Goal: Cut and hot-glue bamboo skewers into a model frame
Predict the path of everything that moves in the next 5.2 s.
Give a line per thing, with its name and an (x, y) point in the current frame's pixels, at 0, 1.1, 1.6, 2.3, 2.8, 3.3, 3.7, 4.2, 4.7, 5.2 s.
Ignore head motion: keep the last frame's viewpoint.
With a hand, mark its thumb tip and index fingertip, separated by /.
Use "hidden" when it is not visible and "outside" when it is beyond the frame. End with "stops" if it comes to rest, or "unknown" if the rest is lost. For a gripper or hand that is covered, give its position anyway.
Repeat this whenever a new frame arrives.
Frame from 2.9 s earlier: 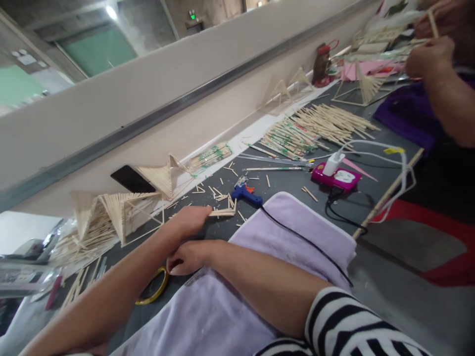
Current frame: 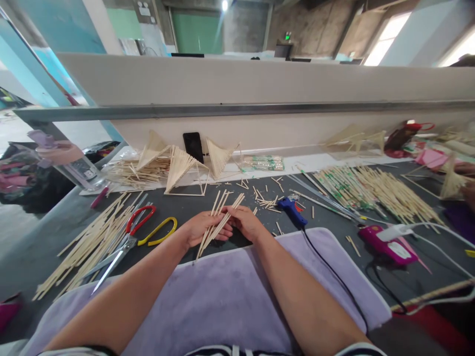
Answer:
small bunch of bamboo skewers: (217, 223) (220, 229) (220, 227) (222, 230) (221, 230) (220, 234) (218, 241) stops
single bamboo skewer: hidden hidden hidden hidden hidden hidden hidden (233, 228) (239, 238) (228, 218)
single bamboo skewer: hidden hidden hidden hidden hidden hidden hidden (236, 230) (240, 243) (237, 228)
left hand: (225, 216)/(229, 223) (226, 225)/(229, 229) (225, 222)/(226, 227) (226, 224)/(230, 230) (225, 224)/(225, 222) (223, 226)/(222, 218) (218, 224)/(223, 224) (219, 216)/(225, 211) (209, 218)/(222, 210) (213, 207)/(211, 193)
right hand: (229, 208)/(224, 211) (229, 210)/(226, 216) (229, 209)/(227, 214) (227, 210)/(228, 216) (228, 211)/(228, 215) (224, 215)/(225, 219) (223, 213)/(226, 221) (229, 208)/(228, 218) (223, 215)/(222, 234) (226, 214)/(224, 225)

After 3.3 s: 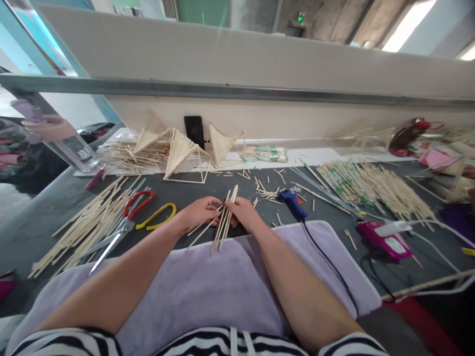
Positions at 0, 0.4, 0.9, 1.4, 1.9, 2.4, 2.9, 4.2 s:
single bamboo skewer: hidden hidden (234, 216) (240, 226) (229, 206) (205, 188) (192, 201) (194, 194)
single bamboo skewer: hidden hidden (236, 217) (241, 230) (238, 216) (239, 214) (236, 210) (202, 203)
left hand: (223, 213)/(223, 206) (218, 212)/(224, 211) (220, 203)/(226, 198) (210, 205)/(223, 198) (215, 194)/(213, 180) (205, 184)/(205, 186) (224, 201)/(230, 205) (227, 204)/(230, 196)
right hand: (225, 203)/(225, 207) (224, 201)/(226, 209) (231, 196)/(229, 206) (224, 202)/(222, 221) (228, 201)/(225, 213) (228, 200)/(220, 205) (232, 194)/(227, 194) (233, 201)/(234, 202)

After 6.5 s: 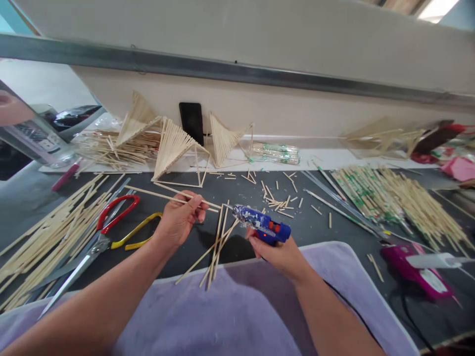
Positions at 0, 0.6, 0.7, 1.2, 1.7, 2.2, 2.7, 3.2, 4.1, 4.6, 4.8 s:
blue hot glue gun: (264, 225) (256, 230) (258, 230) (254, 231) (254, 232) (261, 217) (264, 228) (267, 222) (284, 211) (281, 213) (285, 211)
single bamboo skewer: (172, 199) (171, 201) (170, 201) (171, 201) (171, 200) (191, 208) (202, 215) (202, 213) (202, 215) (207, 221) (209, 221)
single bamboo skewer: (187, 195) (184, 200) (184, 199) (185, 199) (185, 200) (203, 210) (223, 228) (239, 218) (260, 206) stops
left hand: (202, 197)/(199, 201) (204, 200)/(197, 205) (204, 200)/(197, 205) (204, 200)/(197, 206) (203, 200)/(196, 205) (213, 213)/(210, 219) (233, 234)/(228, 235) (233, 231)/(232, 224) (228, 220)/(232, 218) (233, 226)/(236, 224) (232, 226)/(233, 224)
right hand: (250, 238)/(250, 238) (247, 240)/(256, 245) (247, 239)/(257, 244) (244, 239)/(254, 245) (245, 239)/(254, 247) (247, 230)/(248, 233) (245, 248)/(245, 244) (249, 243)/(247, 226) (261, 221)/(262, 209) (260, 221)/(260, 220) (263, 221)/(262, 219)

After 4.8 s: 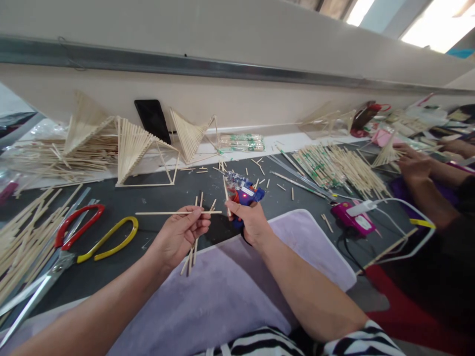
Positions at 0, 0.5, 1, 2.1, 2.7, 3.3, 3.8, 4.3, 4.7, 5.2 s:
blue hot glue gun: (244, 190) (240, 194) (238, 196) (236, 197) (234, 198) (233, 199) (233, 198) (232, 198) stops
single bamboo skewer: (179, 213) (189, 219) (191, 222) (177, 238) (177, 239) stops
single bamboo skewer: (226, 190) (219, 194) (216, 196) (217, 197) (213, 197) stops
left hand: (202, 213)/(203, 211) (210, 220)/(213, 222) (211, 231)/(220, 222) (210, 233)/(222, 223) (210, 231)/(221, 227) (212, 232)/(222, 230) (213, 232)/(224, 231) stops
right hand: (228, 203)/(228, 201) (224, 211)/(224, 207) (221, 214)/(221, 214) (221, 214)/(224, 210) (218, 216)/(221, 212) (217, 217)/(220, 213) stops

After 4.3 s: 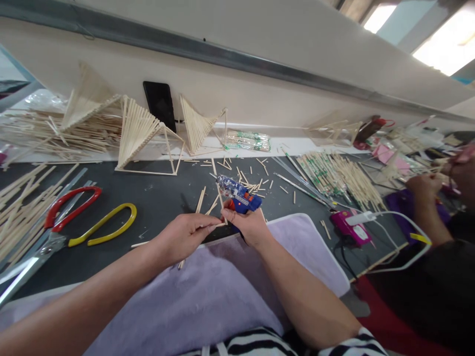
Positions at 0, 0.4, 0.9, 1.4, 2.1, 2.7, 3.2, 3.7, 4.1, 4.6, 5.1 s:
left hand: (218, 228)/(228, 229) (215, 227)/(225, 230) (216, 227)/(228, 230) (216, 227)/(227, 228) (215, 226)/(223, 230) (215, 227)/(222, 232) (215, 228)/(221, 235) (214, 229)/(224, 232) (213, 230)/(220, 234) stops

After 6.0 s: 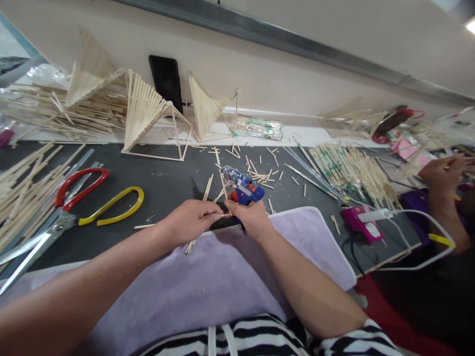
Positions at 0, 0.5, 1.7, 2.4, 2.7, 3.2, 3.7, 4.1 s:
right hand: (224, 202)/(230, 198) (223, 204)/(229, 199) (223, 203)/(225, 191) stops

